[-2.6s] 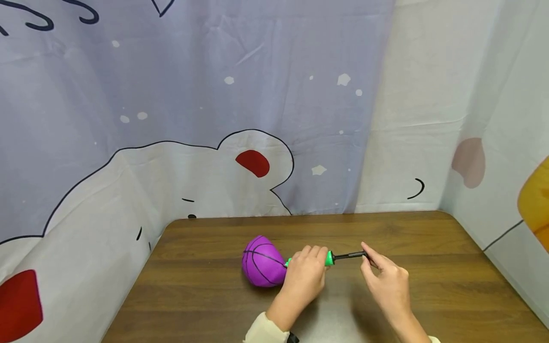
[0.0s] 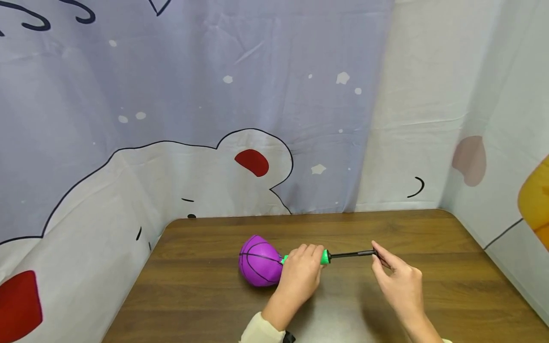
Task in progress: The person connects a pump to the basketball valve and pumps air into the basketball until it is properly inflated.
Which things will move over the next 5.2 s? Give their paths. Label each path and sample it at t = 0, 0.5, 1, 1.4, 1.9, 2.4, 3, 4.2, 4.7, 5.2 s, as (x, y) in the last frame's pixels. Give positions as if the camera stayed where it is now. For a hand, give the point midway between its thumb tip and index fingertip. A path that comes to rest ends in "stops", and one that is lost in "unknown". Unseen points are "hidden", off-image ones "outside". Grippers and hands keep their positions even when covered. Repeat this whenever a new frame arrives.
right hand: (369, 248) (339, 257) (365, 250) (369, 248) (341, 256) (362, 253) (365, 252) (375, 250) (346, 257) (358, 254)

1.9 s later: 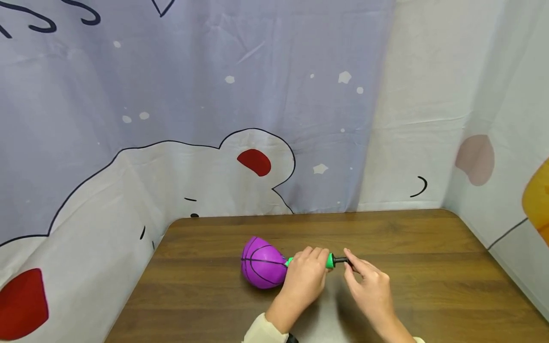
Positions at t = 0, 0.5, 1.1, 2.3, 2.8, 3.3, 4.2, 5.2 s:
right hand: (343, 256) (364, 252) (367, 251) (377, 249) (348, 256) (360, 254) (352, 260) (376, 249)

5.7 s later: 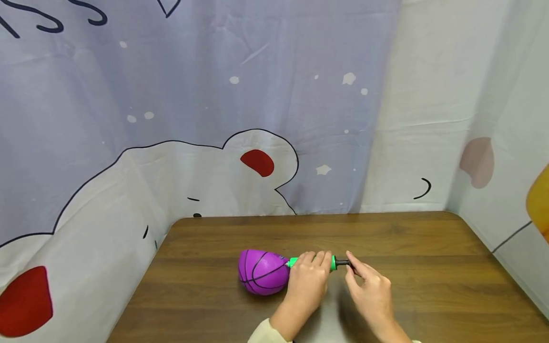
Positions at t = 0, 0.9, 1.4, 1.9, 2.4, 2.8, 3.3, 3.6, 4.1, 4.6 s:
right hand: (346, 258) (376, 254) (345, 260) (366, 256) (370, 255) (343, 261) (369, 254) (376, 253) (344, 262) (367, 257)

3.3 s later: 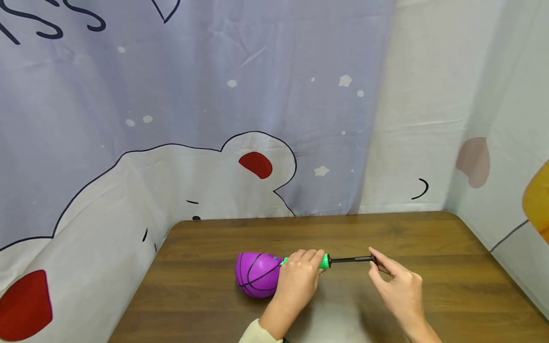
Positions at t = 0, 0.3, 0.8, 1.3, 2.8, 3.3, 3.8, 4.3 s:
right hand: (367, 255) (373, 253) (343, 263) (364, 257) (374, 254) (348, 261) (360, 259) (369, 257)

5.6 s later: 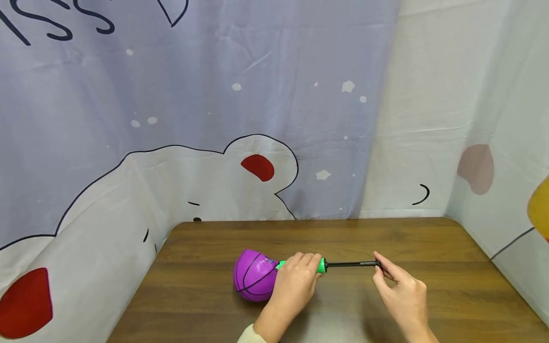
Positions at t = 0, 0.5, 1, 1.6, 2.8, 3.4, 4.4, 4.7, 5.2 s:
green and black hand pump: (323, 266) (325, 275) (323, 268) (324, 275) (322, 272) (324, 274) (325, 278) (327, 275) (322, 269)
left hand: (318, 264) (326, 272) (318, 266) (323, 271) (318, 269) (322, 272) (327, 275) (326, 274) (317, 267)
right hand: (372, 259) (342, 270) (371, 261) (349, 269) (360, 266) (351, 269) (346, 272) (354, 270) (374, 264)

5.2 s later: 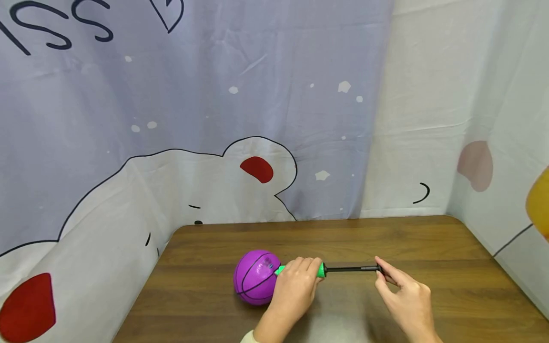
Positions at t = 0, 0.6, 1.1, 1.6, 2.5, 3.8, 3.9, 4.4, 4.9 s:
green and black hand pump: (322, 270) (326, 279) (322, 273) (321, 272) (322, 272) (321, 274) (319, 272) (320, 274) (325, 281)
left hand: (317, 267) (328, 278) (318, 271) (318, 270) (318, 272) (318, 272) (315, 271) (316, 272) (327, 280)
right hand: (374, 264) (344, 274) (368, 265) (367, 267) (368, 266) (358, 268) (365, 266) (367, 267) (342, 275)

